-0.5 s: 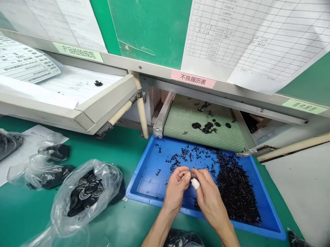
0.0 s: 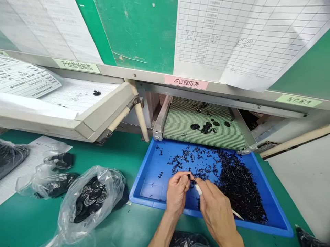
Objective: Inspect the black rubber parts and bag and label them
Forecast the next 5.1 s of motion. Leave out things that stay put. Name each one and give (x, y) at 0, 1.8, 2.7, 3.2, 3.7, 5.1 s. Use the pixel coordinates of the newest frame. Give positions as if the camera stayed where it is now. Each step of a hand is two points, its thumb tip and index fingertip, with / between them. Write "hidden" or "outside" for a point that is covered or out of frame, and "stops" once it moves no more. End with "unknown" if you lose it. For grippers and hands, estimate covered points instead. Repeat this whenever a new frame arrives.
thin trimming tool with pale handle: (218, 200) outside stops
handful of black rubber discs: hidden hidden hidden hidden (194, 167) (193, 179)
left hand: (187, 175)/(190, 174) (191, 176)/(193, 183) unknown
right hand: (205, 191)/(195, 180) (233, 215)/(222, 206) (221, 153)/(212, 146) (206, 134)/(203, 135) (200, 167)/(194, 166) (202, 171)/(201, 172)

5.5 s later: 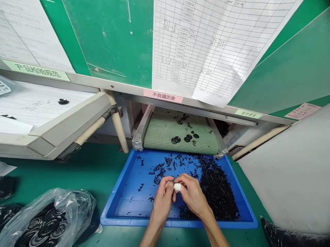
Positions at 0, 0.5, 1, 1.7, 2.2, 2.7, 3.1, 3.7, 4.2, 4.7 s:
handful of black rubber discs: (173, 188) (170, 184) (171, 193) (179, 187) (183, 195) (163, 189) (155, 187) (171, 188) (164, 186) (166, 187)
left hand: (173, 181)/(173, 181) (172, 177)/(173, 178) (175, 182)/(176, 183) (178, 185)/(179, 199) (183, 192)/(189, 189) (165, 178)/(163, 176) (156, 177)/(154, 176) (169, 177)/(172, 181) (172, 179)/(170, 177) (169, 179)/(167, 177)
right hand: (179, 185)/(173, 186) (201, 149)/(194, 144) (202, 147)/(198, 143) (183, 182)/(177, 184) (177, 165)/(172, 163) (182, 174)/(178, 174) (175, 174)/(169, 170) (175, 186)/(170, 184) (190, 164)/(184, 157) (192, 153)/(186, 149)

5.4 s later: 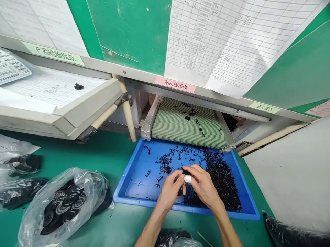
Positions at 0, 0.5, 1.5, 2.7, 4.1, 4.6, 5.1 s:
handful of black rubber discs: (179, 185) (189, 187) (176, 179) (182, 182) (183, 181) (155, 174) (167, 179)
black rubber disc: (168, 169) (168, 169) (168, 169) (168, 169) (168, 169) (168, 170) (179, 172)
left hand: (185, 174)/(185, 179) (191, 181)/(191, 187) (177, 170)/(179, 171) (186, 176)/(185, 183) (183, 178)/(186, 182) (157, 166)/(156, 160) (169, 166)/(170, 170)
right hand: (190, 175)/(182, 170) (191, 179)/(191, 183) (193, 173)/(192, 174) (189, 180)/(188, 177) (187, 178)/(183, 174) (174, 173)/(166, 168) (183, 175)/(180, 175)

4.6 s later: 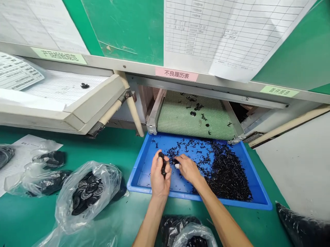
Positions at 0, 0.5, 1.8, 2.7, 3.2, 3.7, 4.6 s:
handful of black rubber discs: (163, 165) (174, 170) (173, 168) (196, 188) (193, 222) outside (88, 199)
black rubber disc: (175, 162) (186, 163) hidden hidden hidden hidden hidden
black rubber disc: (193, 113) (193, 113) (195, 109) (205, 185) hidden hidden hidden
left hand: (164, 157)/(163, 152) (176, 158)/(177, 162) (172, 158)/(174, 157) (197, 177)/(199, 179) (197, 210)/(194, 216) outside (75, 187)/(90, 181)
right hand: (182, 165)/(174, 160) (190, 166)/(187, 166) (198, 115)/(193, 112) (204, 180)/(196, 178) (218, 163)/(208, 157) (217, 144)/(214, 141) outside

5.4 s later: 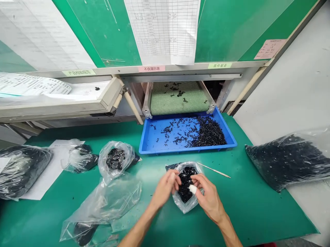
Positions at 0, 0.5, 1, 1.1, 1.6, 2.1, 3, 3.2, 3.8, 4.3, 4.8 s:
thin trimming tool with pale handle: (214, 170) (214, 170) (207, 156) (205, 153) (198, 138) (188, 134) (189, 137) (188, 137) (192, 134) (191, 136) (192, 132)
small round black rubber cap: hidden (182, 160) (177, 137) (176, 133) (177, 127) (173, 128) (174, 127) (175, 127) (177, 128) (176, 127) (174, 127)
left hand: (174, 172)/(179, 173) (181, 158)/(181, 160) (176, 137)/(176, 137) (176, 133)/(176, 132) (177, 127)/(177, 126) (173, 127)/(173, 127) stops
right hand: (196, 185)/(190, 179) (207, 164)/(202, 161) (208, 172)/(203, 170) (207, 172)/(204, 171) (196, 139)/(190, 135) (187, 131)/(182, 130) (183, 132)/(177, 129) (183, 132)/(177, 129) (183, 131)/(177, 128) (181, 131)/(177, 129) (189, 129)/(185, 127)

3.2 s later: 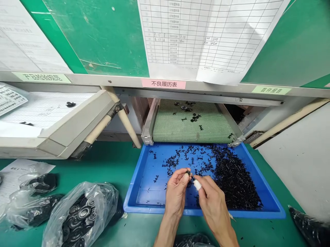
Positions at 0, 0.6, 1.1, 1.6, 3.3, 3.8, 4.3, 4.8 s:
thin trimming tool with pale handle: (211, 197) (221, 199) (219, 201) (214, 183) hidden (246, 223) (240, 220) (239, 220)
small round black rubber cap: (189, 174) (192, 176) (192, 176) (187, 172) (162, 198) hidden hidden hidden
left hand: (188, 174)/(186, 170) (192, 178)/(189, 177) (192, 177)/(188, 175) (189, 174)/(185, 172) (162, 205)/(164, 198) unknown
right hand: (202, 185)/(192, 175) (203, 187)/(193, 176) (202, 187)/(193, 179) (211, 177)/(203, 171) (225, 199)/(215, 185) (228, 215)/(217, 206) (226, 214)/(216, 205) (225, 212)/(216, 203)

